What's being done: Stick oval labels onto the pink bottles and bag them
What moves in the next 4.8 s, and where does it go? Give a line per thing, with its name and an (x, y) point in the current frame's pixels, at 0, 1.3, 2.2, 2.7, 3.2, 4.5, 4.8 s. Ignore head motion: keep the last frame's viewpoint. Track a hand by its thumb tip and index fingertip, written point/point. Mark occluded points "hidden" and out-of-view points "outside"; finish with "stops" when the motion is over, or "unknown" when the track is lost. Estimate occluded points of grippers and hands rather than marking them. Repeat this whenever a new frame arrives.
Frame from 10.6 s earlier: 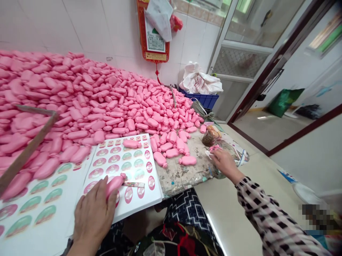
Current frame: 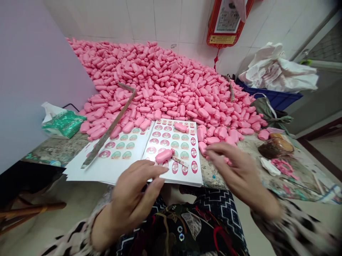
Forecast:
small metal blade: (180, 161) (182, 177) hidden hidden hidden (202, 130) (185, 142)
pink bottle: (165, 156) (179, 197) (189, 145) (189, 148) (190, 148) (179, 135) (179, 145)
oval pink label: (193, 142) (193, 142) (193, 142) (193, 142) (193, 142) (199, 131) (183, 145)
left hand: (154, 183)/(160, 173) (193, 196)/(194, 195) (194, 148)/(192, 147) (192, 151)/(194, 148) (192, 152)/(195, 147) (187, 136)/(187, 135) (175, 132)/(183, 138)
right hand: (217, 163)/(210, 158) (181, 179)/(180, 177) (199, 139)/(200, 140) (200, 140)/(200, 142) (199, 140)/(199, 142) (202, 130)/(204, 133) (187, 142)/(191, 145)

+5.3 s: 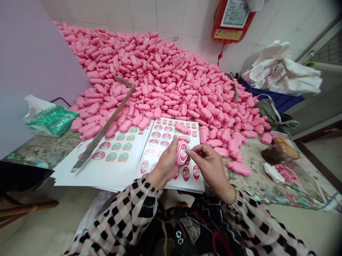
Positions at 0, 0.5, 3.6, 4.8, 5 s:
pink bottle: hidden hidden (201, 167) (194, 167) (195, 170)
left hand: (176, 135)/(188, 143) (176, 136)/(187, 143) (137, 215)/(139, 210) (194, 168)/(197, 161) (195, 171)/(199, 162)
right hand: (190, 151)/(191, 155) (189, 151)/(190, 154) (204, 170)/(198, 167) (203, 154)/(203, 156) (203, 155)/(202, 157)

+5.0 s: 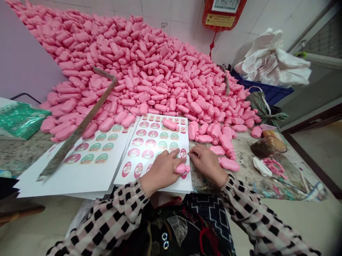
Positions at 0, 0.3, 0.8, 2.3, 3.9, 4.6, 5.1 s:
pink bottle: (182, 169) (182, 171) (182, 172) (168, 159) hidden hidden hidden
pink bottle: hidden hidden hidden hidden (192, 143) (177, 186) (181, 193)
oval pink label: (183, 154) (183, 154) (183, 154) (170, 159) hidden hidden hidden
left hand: (182, 170)/(186, 161) (183, 174)/(188, 163) (184, 177)/(188, 163) (158, 144)/(181, 153) (105, 247)/outside (182, 192)/(183, 187) (181, 201)/(189, 182)
right hand: (191, 153)/(191, 155) (190, 153)/(191, 156) (188, 152)/(191, 156) (176, 158)/(180, 161) (191, 145)/(194, 133) (194, 168)/(193, 169) (192, 168)/(193, 170)

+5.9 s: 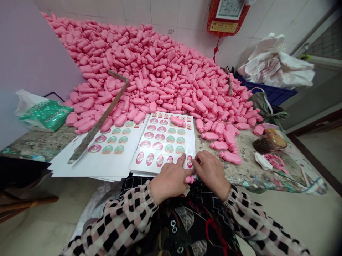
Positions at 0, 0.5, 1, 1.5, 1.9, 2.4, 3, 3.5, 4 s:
small metal blade: hidden (195, 154) (178, 159) (175, 163) (177, 168) (180, 174) hidden hidden hidden
pink bottle: (189, 179) (189, 179) (171, 164) (171, 164) (170, 167) (136, 210) (107, 225) hidden hidden
pink bottle: (211, 136) (211, 136) (211, 136) (211, 136) (211, 136) (211, 136) (211, 136) (206, 135) (177, 164)
oval pink label: (190, 162) (192, 155) (175, 160) (172, 165) (172, 170) (139, 206) hidden hidden hidden
left hand: (188, 183)/(194, 174) (188, 185)/(196, 171) (167, 146)/(178, 155) (165, 147)/(179, 154) (177, 162)/(179, 161) (146, 213)/(148, 198) (111, 229)/(106, 233) (121, 225)/(122, 229) (176, 150)/(183, 156)
right hand: (194, 159)/(198, 163) (197, 153)/(201, 157) (181, 158)/(185, 162) (176, 162)/(180, 165) (179, 165)/(182, 167) (173, 181)/(176, 176) (189, 171)/(189, 173) (209, 138)/(207, 134) (187, 169)/(176, 163)

